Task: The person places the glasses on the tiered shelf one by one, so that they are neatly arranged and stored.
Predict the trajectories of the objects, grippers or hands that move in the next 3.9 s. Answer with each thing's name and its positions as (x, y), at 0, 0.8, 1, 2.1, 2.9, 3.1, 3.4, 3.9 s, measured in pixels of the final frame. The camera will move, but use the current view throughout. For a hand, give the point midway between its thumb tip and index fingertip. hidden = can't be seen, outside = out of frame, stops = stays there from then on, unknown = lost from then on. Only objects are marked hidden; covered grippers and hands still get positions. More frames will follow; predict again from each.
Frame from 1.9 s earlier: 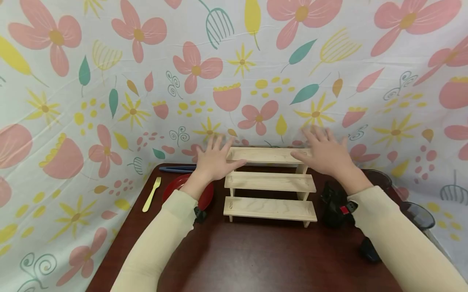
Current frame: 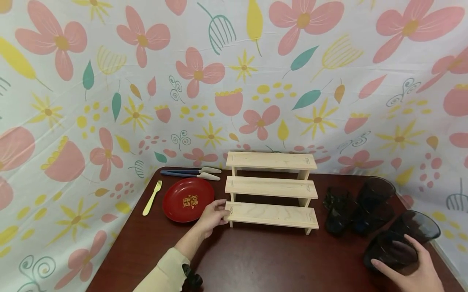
tall blue-gray glass: (390, 253) (389, 252) (393, 250) (328, 171) (257, 146) (250, 144) stops
right hand: (400, 244) (398, 245) (401, 240) (335, 167) (265, 142) (257, 139) (254, 139) (259, 138)

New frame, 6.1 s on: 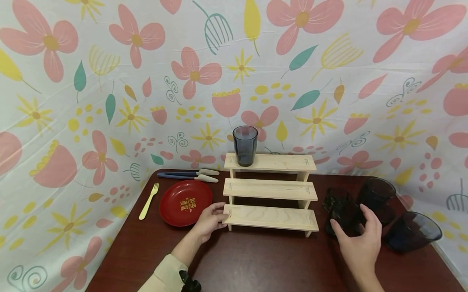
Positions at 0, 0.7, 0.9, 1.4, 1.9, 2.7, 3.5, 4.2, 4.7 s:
tall blue-gray glass: (343, 220) (341, 220) (343, 220) (343, 218) (353, 208) (318, 153) (299, 146) stops
right hand: (355, 212) (351, 213) (349, 215) (350, 217) (359, 204) (326, 150) (309, 142) (342, 162) (376, 185)

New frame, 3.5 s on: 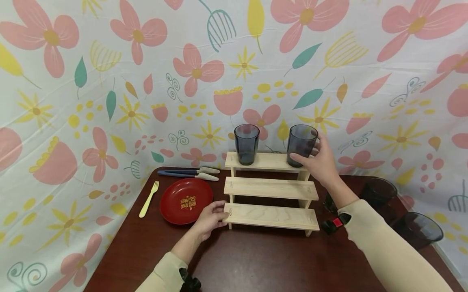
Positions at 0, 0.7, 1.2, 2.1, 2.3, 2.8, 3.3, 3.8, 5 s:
smoky gray glass: (379, 220) (379, 220) (379, 220) (379, 220) (379, 220) (375, 220) (377, 220) (373, 213) (281, 178)
right hand: (311, 141) (345, 162) (379, 185) (386, 208) (386, 210) (385, 214) (384, 214) (379, 208) (291, 175)

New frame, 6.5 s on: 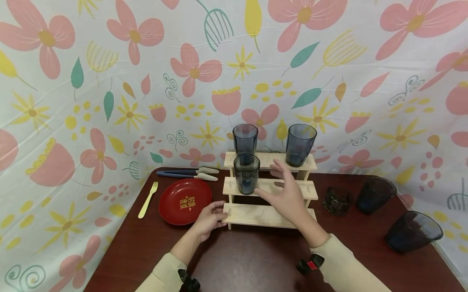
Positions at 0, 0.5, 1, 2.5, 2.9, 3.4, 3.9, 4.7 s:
smoky gray glass: (413, 231) (413, 231) (413, 231) (415, 232) (414, 226) (406, 212) (378, 193) (317, 178)
right hand: (272, 174) (338, 180) (415, 202) (428, 228) (428, 221) (413, 205) (384, 189) (327, 173)

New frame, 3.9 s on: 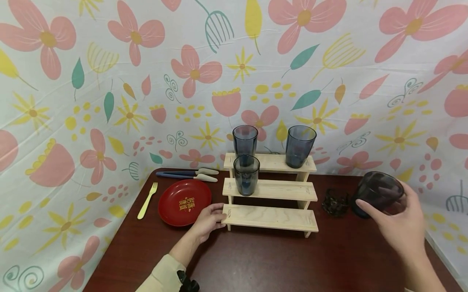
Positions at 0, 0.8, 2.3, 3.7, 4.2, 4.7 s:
smoky gray glass: (377, 195) (316, 179) (299, 177) stops
right hand: (383, 190) (326, 174) (337, 174) (387, 188) (385, 189) (390, 190)

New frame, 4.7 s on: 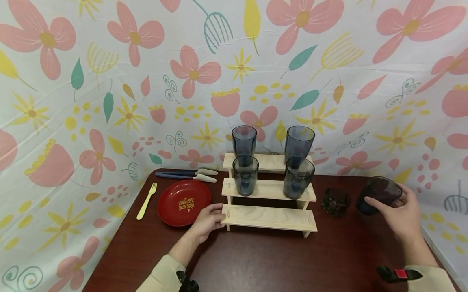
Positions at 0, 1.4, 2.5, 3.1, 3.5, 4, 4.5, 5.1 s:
smoky gray glass: (379, 195) (292, 211) (247, 206) stops
right hand: (389, 190) (300, 206) (252, 203) (256, 203) (278, 210) (340, 207) (351, 197) (346, 199)

